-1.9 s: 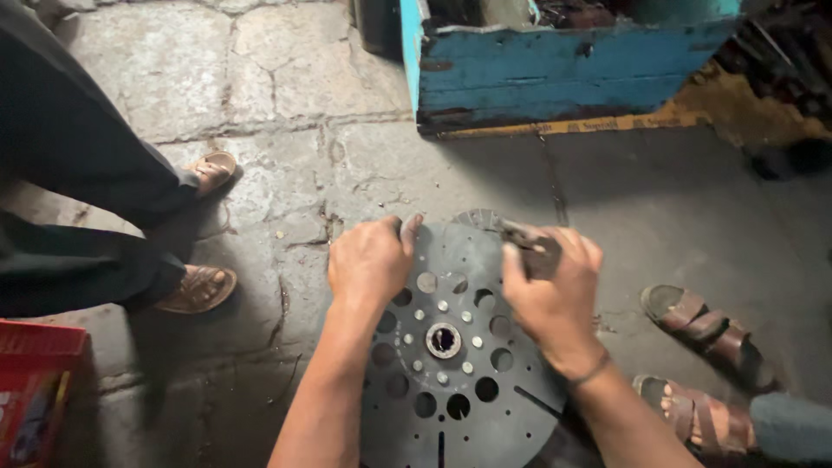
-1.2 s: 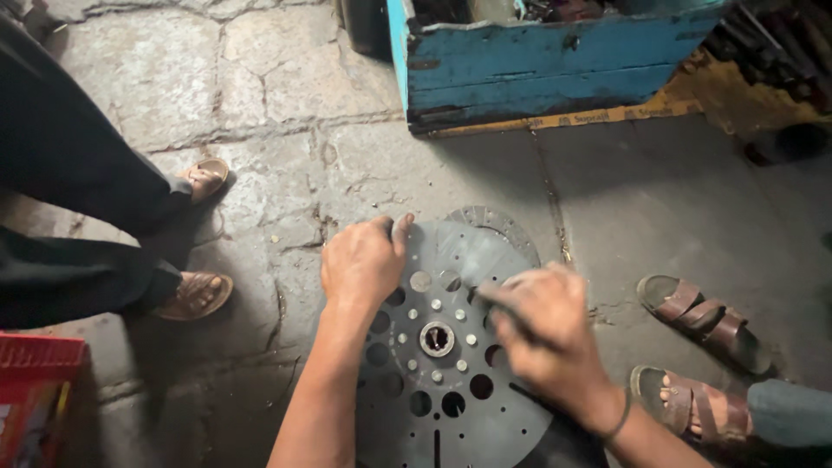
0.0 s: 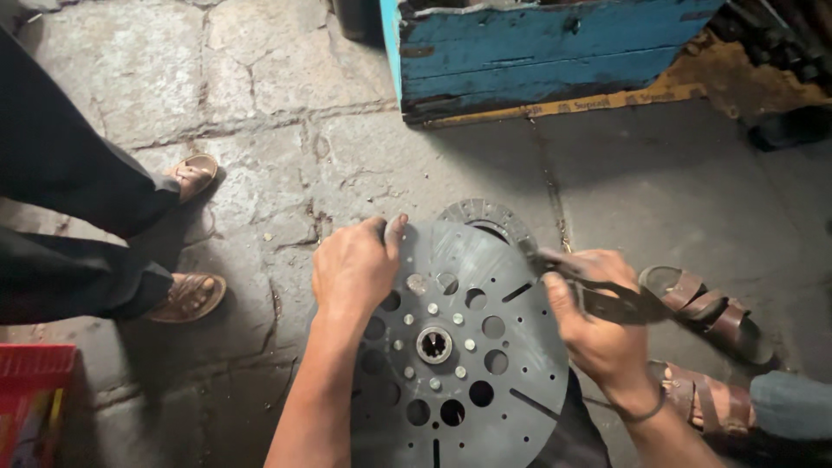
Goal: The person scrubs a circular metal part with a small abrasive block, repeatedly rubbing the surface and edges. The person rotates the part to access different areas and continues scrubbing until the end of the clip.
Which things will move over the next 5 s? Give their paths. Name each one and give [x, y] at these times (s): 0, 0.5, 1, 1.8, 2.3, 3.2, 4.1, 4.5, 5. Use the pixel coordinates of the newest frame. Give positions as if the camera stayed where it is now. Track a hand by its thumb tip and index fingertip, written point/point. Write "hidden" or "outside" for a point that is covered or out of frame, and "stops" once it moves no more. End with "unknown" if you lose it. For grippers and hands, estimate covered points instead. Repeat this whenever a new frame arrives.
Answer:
flat dark scraping plate: [601, 289] [526, 330] [533, 339] [528, 355] [563, 309] [535, 339] [522, 356] [572, 301] [517, 350]
right hand: [549, 282]/[548, 259] [507, 318]/[495, 291] [510, 325]/[500, 296] [509, 344]/[495, 315] [535, 309]/[530, 290] [526, 333]/[515, 304] [511, 339]/[495, 313] [532, 303]/[527, 280] [516, 345]/[493, 312]

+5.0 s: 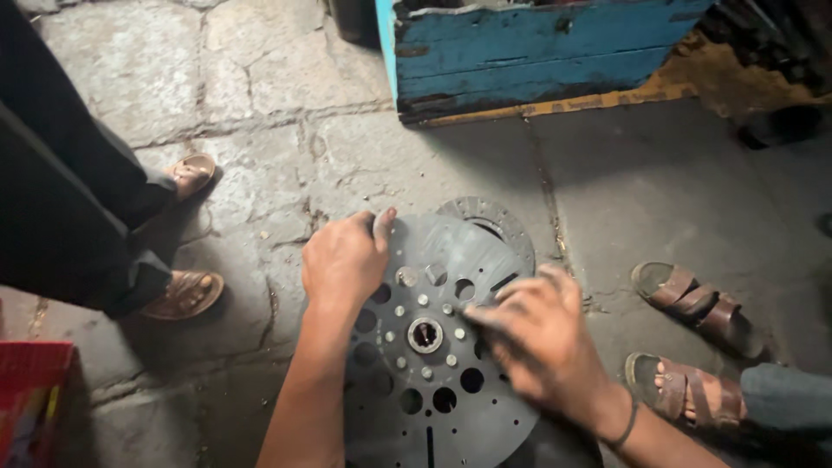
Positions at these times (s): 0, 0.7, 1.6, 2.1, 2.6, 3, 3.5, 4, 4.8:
flat dark scraping plate: [504, 338] [570, 278] [518, 321] [510, 304] [523, 284] [518, 304] [507, 299] [516, 294] [544, 297]
right hand: [504, 333]/[480, 302] [529, 283]/[524, 258] [500, 309]/[484, 278] [498, 300]/[481, 268] [509, 292]/[494, 262] [500, 291]/[484, 261] [497, 298]/[481, 270] [503, 299]/[487, 268] [521, 297]/[512, 273]

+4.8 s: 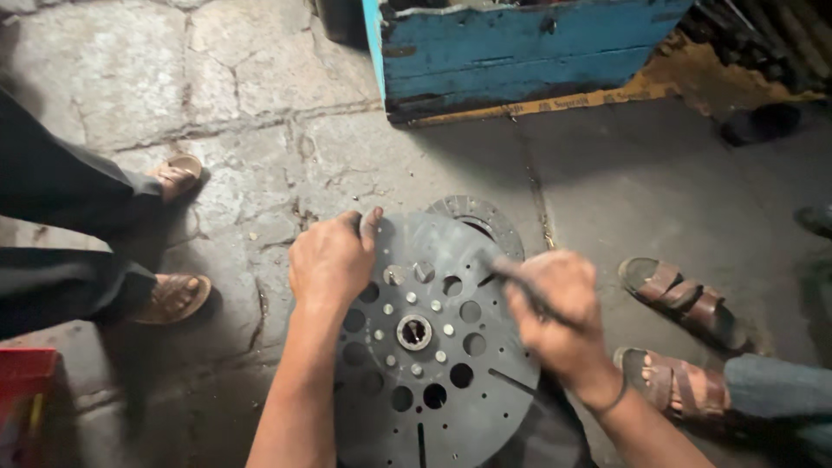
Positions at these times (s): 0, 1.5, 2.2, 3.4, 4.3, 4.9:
flat dark scraping plate: [533, 294] [499, 354] [552, 314] [626, 313] [547, 316] [577, 275]
left hand: [380, 212]/[361, 233] [378, 213]/[362, 231] [378, 213]/[361, 230] [556, 375]/[554, 298] [412, 230]/[371, 174] [311, 264]/[319, 257]
right hand: [511, 294]/[501, 270] [485, 338]/[470, 306] [507, 308]/[506, 284] [591, 288]/[604, 263] [522, 311]/[531, 286] [548, 287]/[547, 266]

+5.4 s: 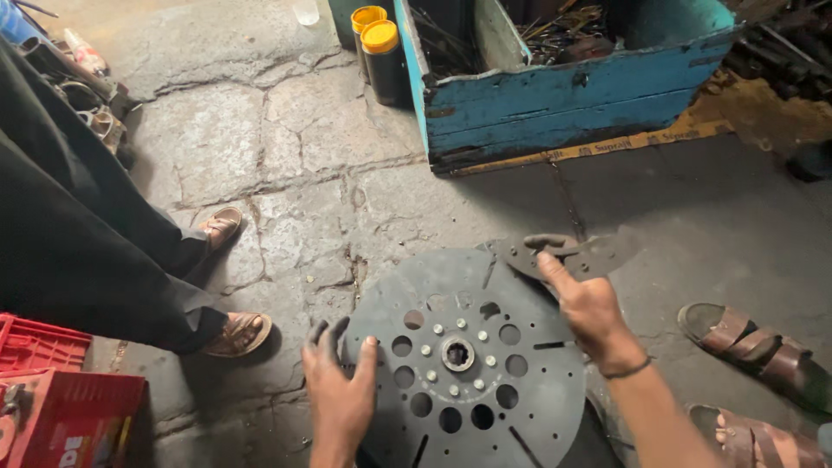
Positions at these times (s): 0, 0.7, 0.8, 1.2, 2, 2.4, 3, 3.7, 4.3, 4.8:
flat dark scraping plate: [572, 256] [557, 290] [520, 325] [546, 275] [553, 290] [522, 319] [522, 327] [532, 306] [511, 342] [515, 317]
left hand: [367, 340]/[342, 323] [422, 275]/[395, 273] [422, 273]/[397, 272] [420, 274]/[393, 268] [422, 276]/[394, 266] [421, 274]/[393, 266] [421, 275]/[394, 263] [419, 279]/[393, 274] stops
right hand: [542, 256]/[531, 247] [529, 296]/[533, 279] [514, 323]/[497, 298] [531, 287]/[517, 264] [525, 297]/[514, 282] [513, 316]/[495, 289] [517, 327]/[493, 300] [520, 311]/[505, 286] [505, 336]/[484, 307] [502, 320]/[486, 292]

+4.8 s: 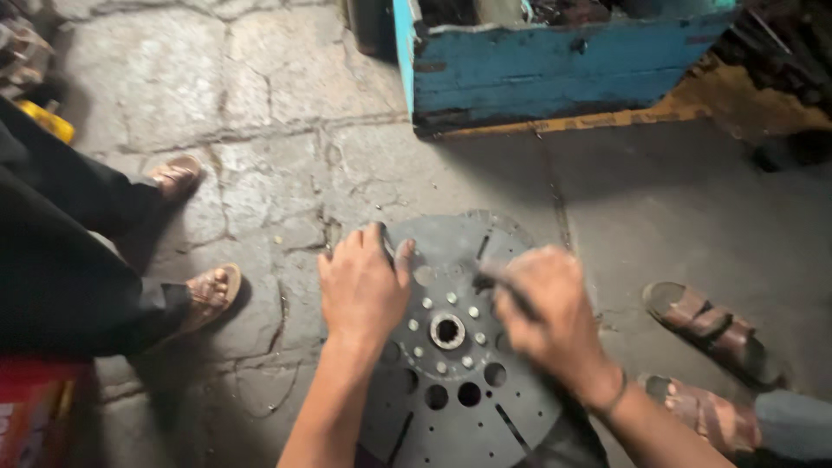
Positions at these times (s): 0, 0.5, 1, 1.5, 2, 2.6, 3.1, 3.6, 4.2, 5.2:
flat dark scraping plate: [512, 294] [553, 271] [540, 285] [528, 301] [516, 309] [563, 281] [546, 285] [587, 297] [564, 276] [576, 283]
right hand: [498, 296]/[484, 265] [527, 281]/[521, 254] [518, 290]/[507, 266] [518, 301]/[500, 274] [511, 308]/[494, 275] [532, 280]/[530, 268] [523, 289]/[510, 263] [557, 288]/[555, 261] [535, 278]/[530, 251] [544, 281]/[543, 256]

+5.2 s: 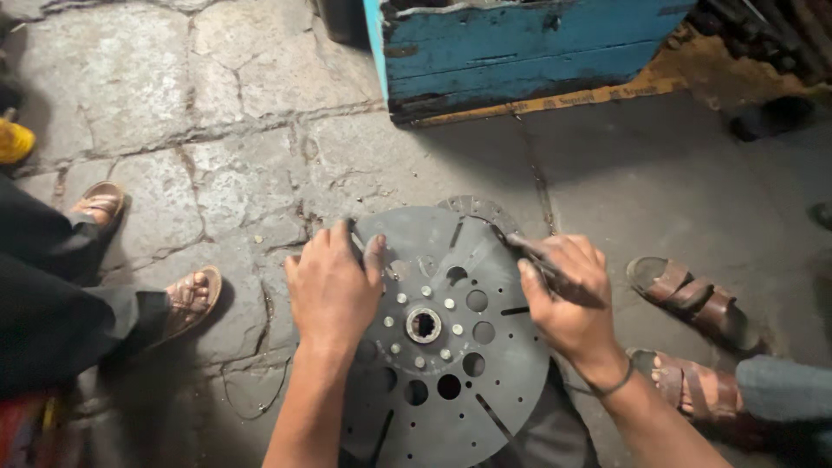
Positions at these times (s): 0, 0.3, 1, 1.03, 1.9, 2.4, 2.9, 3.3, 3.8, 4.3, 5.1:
flat dark scraping plate: [554, 272] [523, 284] [558, 277] [540, 275] [513, 322] [517, 324] [523, 315] [528, 298] [510, 327] [517, 338] [529, 320]
right hand: [522, 272]/[519, 246] [510, 286]/[499, 256] [527, 278]/[520, 252] [519, 286]/[510, 257] [498, 306]/[481, 276] [498, 307]/[483, 277] [509, 307]/[494, 273] [516, 307]/[504, 277] [502, 322]/[485, 293] [499, 318]/[484, 289] [515, 306]/[501, 275]

